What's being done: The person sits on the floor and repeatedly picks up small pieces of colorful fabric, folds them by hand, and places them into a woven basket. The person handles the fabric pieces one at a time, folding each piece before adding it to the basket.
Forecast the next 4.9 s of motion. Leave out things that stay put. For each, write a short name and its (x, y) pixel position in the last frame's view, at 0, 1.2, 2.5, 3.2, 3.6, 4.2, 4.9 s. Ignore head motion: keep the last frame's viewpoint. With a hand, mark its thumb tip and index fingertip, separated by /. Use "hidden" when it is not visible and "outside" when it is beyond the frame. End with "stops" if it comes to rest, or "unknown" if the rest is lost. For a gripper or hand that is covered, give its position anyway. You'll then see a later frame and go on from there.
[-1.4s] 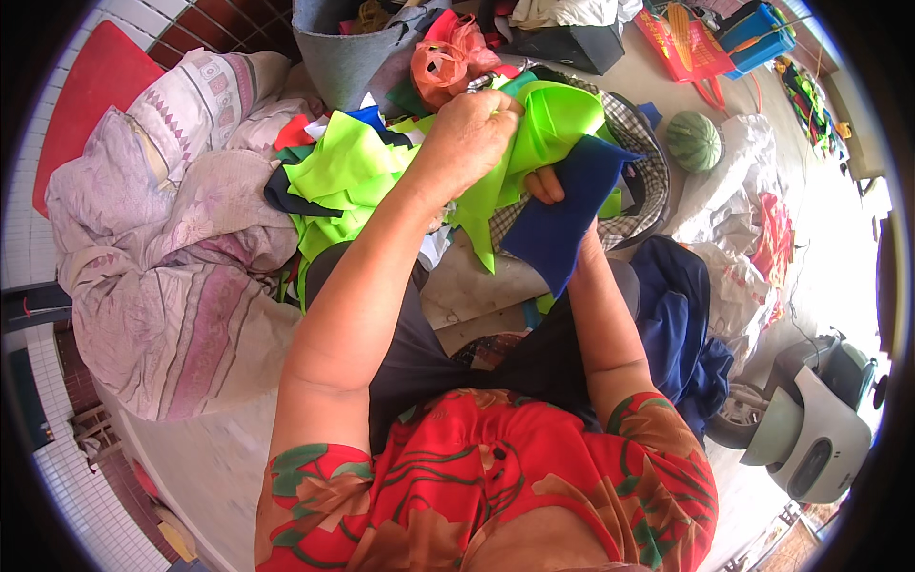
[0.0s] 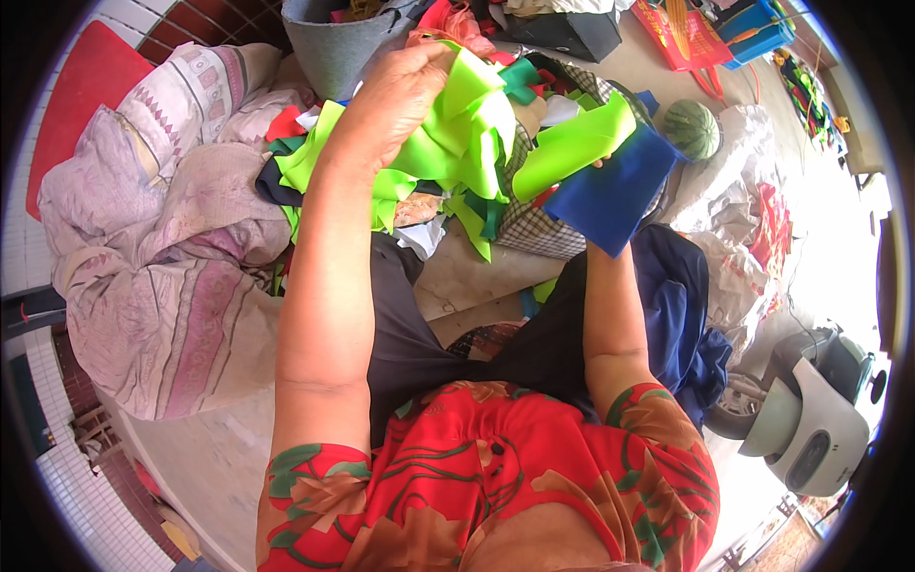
lime green fabric scraps: (457, 126) (311, 163) stops
large blue fabric piece: (615, 193) (328, 159) (343, 207) stops
dark green fabric piece: hidden hidden (560, 174) (518, 200) (482, 139) (500, 122) (532, 113)
left hand: (456, 61)/(467, 63) (355, 10)/outside (445, 31)/(443, 27) (526, 164)/(520, 141) (483, 85)/(492, 91) (469, 50)/(490, 62) (503, 80)/(512, 65)
right hand: (623, 141)/(615, 152) (390, 102)/(386, 87) (579, 139)/(562, 128) (569, 127)/(544, 113) (554, 189)/(530, 120) (562, 145)/(545, 118) (534, 160)/(549, 112)

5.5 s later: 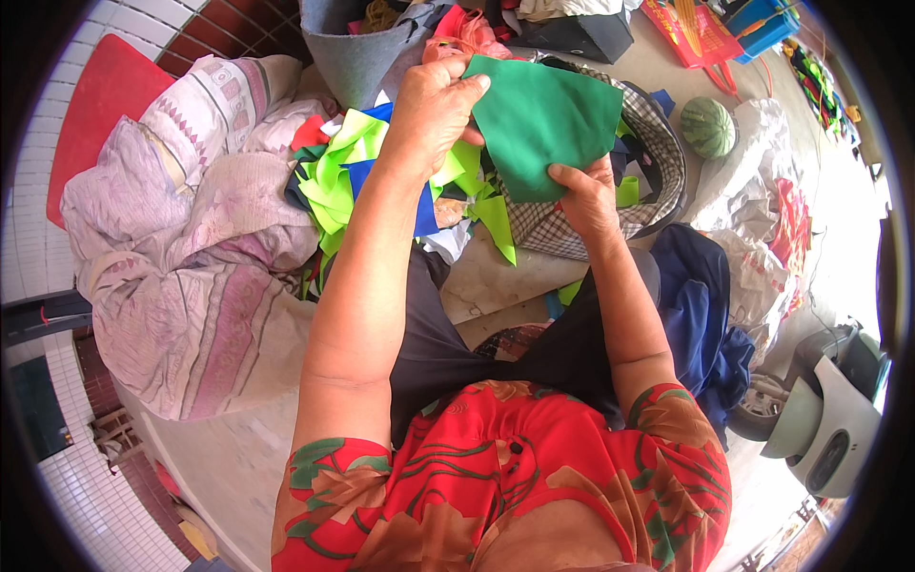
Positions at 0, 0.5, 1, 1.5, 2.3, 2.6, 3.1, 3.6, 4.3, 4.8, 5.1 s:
dark green fabric piece: (546, 123) (489, 101) (380, 163) stops
navy and lime fabric bunch: hidden (597, 152) (597, 152) (584, 148) (596, 108) (598, 89) (555, 107) (564, 87) (573, 157) (572, 141) (569, 128)
small blue fabric piece: hidden hidden hidden hidden hidden hidden hidden hidden (550, 97) (525, 79) (517, 67)
left hand: (490, 76)/(498, 69) (449, 50)/(438, 31) (456, 47)/(448, 21) (461, 57)/(453, 35) (494, 66)/(493, 55) (540, 121)/(515, 69) (561, 118)/(561, 90) (555, 121)/(538, 71) (535, 147)/(560, 95) (515, 119)/(537, 71) (505, 105)/(515, 59)
right hand: (553, 169)/(567, 121) (487, 137)/(498, 97) (513, 152)/(507, 136) (589, 171)/(602, 129) (633, 135)/(633, 124) (630, 130)/(625, 117) (575, 136)/(549, 120) (564, 145)/(576, 104) (595, 117)/(559, 101) (550, 146)/(556, 127) (546, 166)/(553, 132)

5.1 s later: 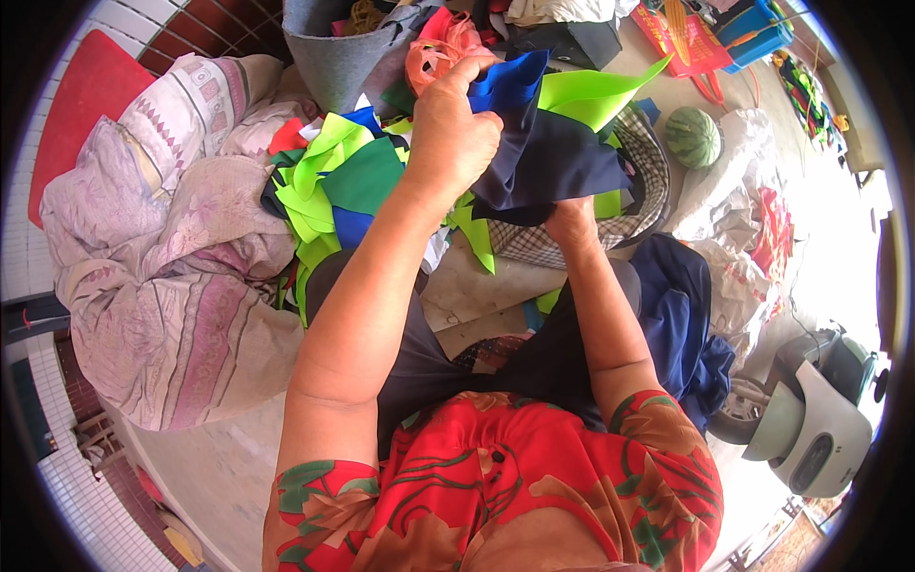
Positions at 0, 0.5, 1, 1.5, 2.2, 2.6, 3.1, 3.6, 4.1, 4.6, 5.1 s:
navy and lime fabric bunch: (560, 154) (562, 159) (579, 159) (567, 163) (550, 165) (526, 118) (341, 163) (326, 195) stops
small blue fabric piece: (509, 89) (532, 121) (478, 83) (514, 109) (521, 113) (369, 128) (288, 149) (269, 204) stops
left hand: (489, 117)/(502, 68) (523, 121)/(516, 92) (473, 78)/(468, 52) (504, 118)/(509, 78) (511, 124)/(520, 95) (541, 132)/(540, 122) (534, 87)/(532, 85) (499, 67)/(495, 58) (499, 73)/(498, 63) (492, 77)/(493, 64) (488, 85)/(484, 74)
right hand: (528, 179)/(536, 144) (564, 134)/(553, 118) (611, 129)/(609, 103) (531, 163)/(541, 144) (532, 150)/(535, 134) (523, 138)/(529, 124) (352, 175)/(351, 156) (541, 195)/(538, 186) (561, 197)/(564, 187) (557, 163)/(553, 153) (529, 144)/(522, 146)

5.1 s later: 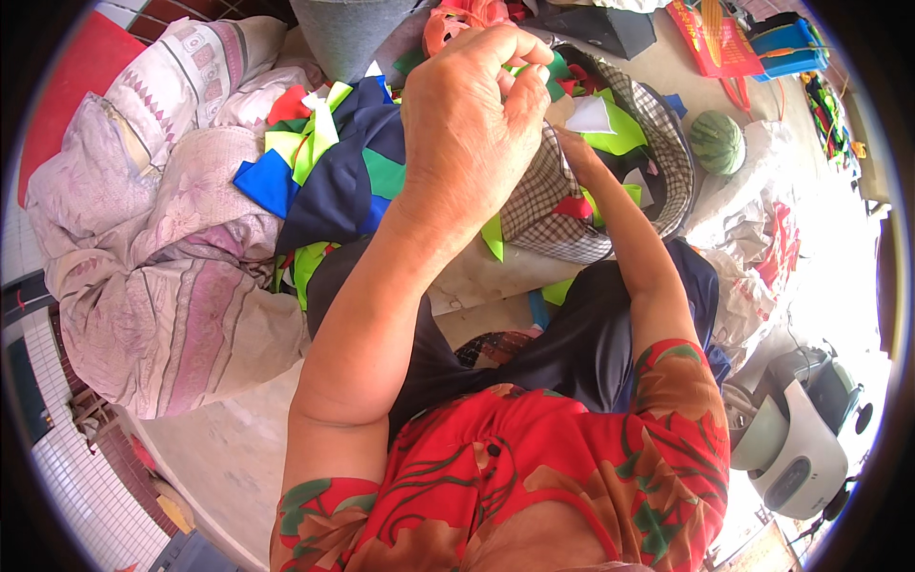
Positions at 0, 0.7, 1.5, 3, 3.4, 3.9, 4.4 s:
cream fabric piece: (559, 112) (620, 124) (566, 112) (367, 158) (376, 206) stops
left hand: (542, 80)/(539, 67) (553, 126)/(545, 67) (557, 59)/(548, 34) (540, 60)/(543, 35) (529, 59)/(533, 34) (538, 63)/(538, 43) (551, 61)/(548, 40)
right hand: (553, 130)/(544, 130) (685, 158)/(651, 97) (573, 170)/(564, 129) (422, 162)/(416, 130) (599, 142)/(600, 130) (570, 175)/(593, 139) (580, 162)/(588, 160)

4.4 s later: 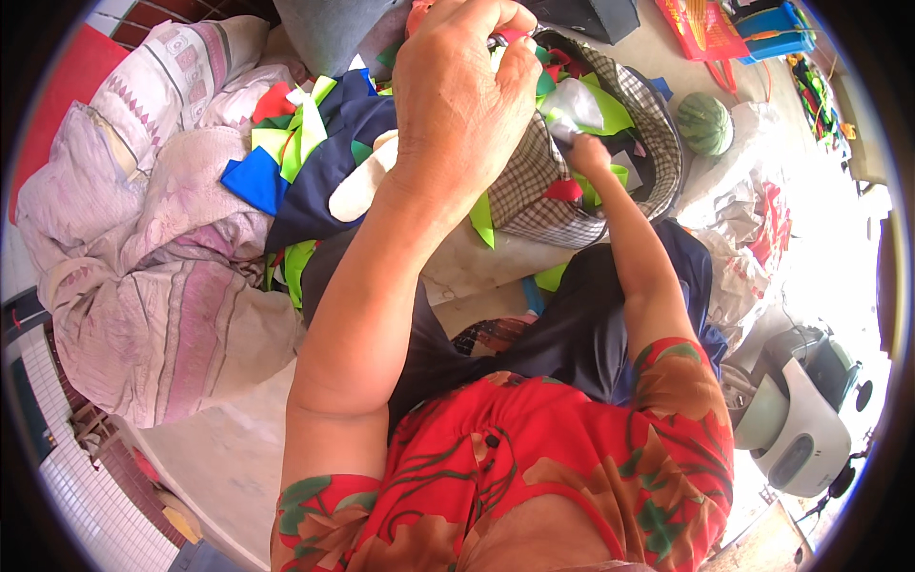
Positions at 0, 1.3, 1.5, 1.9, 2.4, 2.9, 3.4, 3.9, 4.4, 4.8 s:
white, lime and navy fabric bunch: (578, 129) (621, 65) (590, 56) (559, 47) (517, 40) (454, 27) (414, 15) (576, 109) (578, 97) (595, 87)
left hand: (536, 38)/(533, 18) (676, 131)/(644, 62) (547, 15)/(571, 24) outside outside outside outside (571, 60)/(566, 75) (540, 61)/(536, 52) (560, 64)/(548, 33)
right hand: (569, 147)/(577, 145) (580, 143)/(601, 102) (546, 164)/(578, 125) (652, 134)/(617, 65) (636, 118)/(622, 96) (528, 130)/(542, 87) (625, 101)/(621, 85) (603, 109)/(588, 70) (628, 103)/(622, 69) (646, 112)/(631, 74)

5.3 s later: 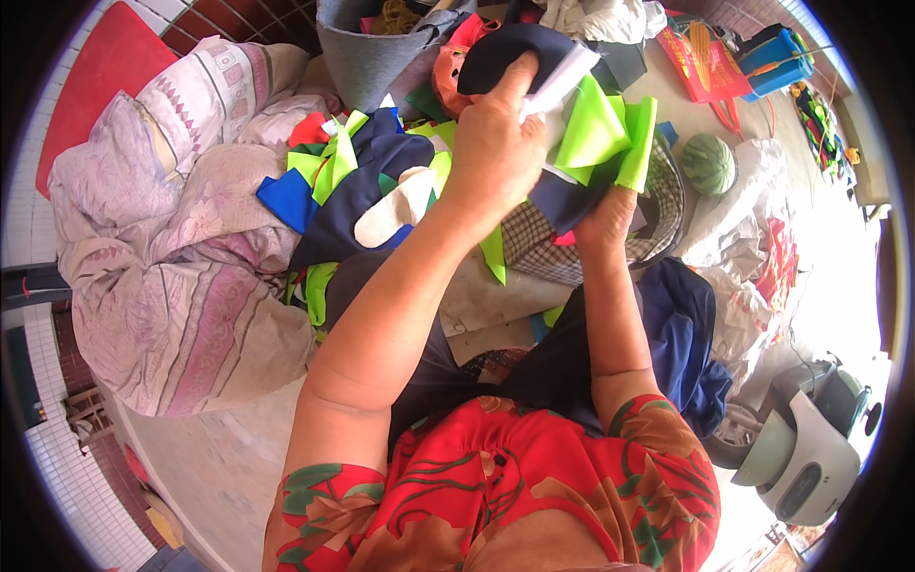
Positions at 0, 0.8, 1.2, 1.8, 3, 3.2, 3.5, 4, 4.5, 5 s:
white, lime and navy fabric bunch: (572, 122) (570, 166) (358, 151) (358, 184) stops
navy fabric pieces: hidden hidden (583, 188) (583, 188) (626, 162) (641, 142) (618, 173) (594, 193) (590, 182) (611, 192)
lime green fabric strip: hidden hidden hidden hidden (573, 180) (583, 183) (561, 129) (543, 136) (495, 103) (466, 119)
left hand: (540, 115)/(538, 64) (531, 98)/(516, 70) (508, 38)/(493, 23) (525, 64)/(518, 49) (536, 82)/(541, 73) (559, 124)/(543, 99) (580, 101)/(566, 123) (523, 71)/(540, 88) (417, 31)/(456, 37) (468, 41)/(486, 54)
right hand: (639, 141)/(612, 110) (583, 154)/(581, 135) (395, 156)/(400, 125) (598, 174)/(616, 156) (643, 155)/(640, 149) (667, 151)/(657, 131) (654, 161)/(632, 126) (635, 179)/(614, 149) (641, 178)/(606, 127) (647, 179)/(616, 148)

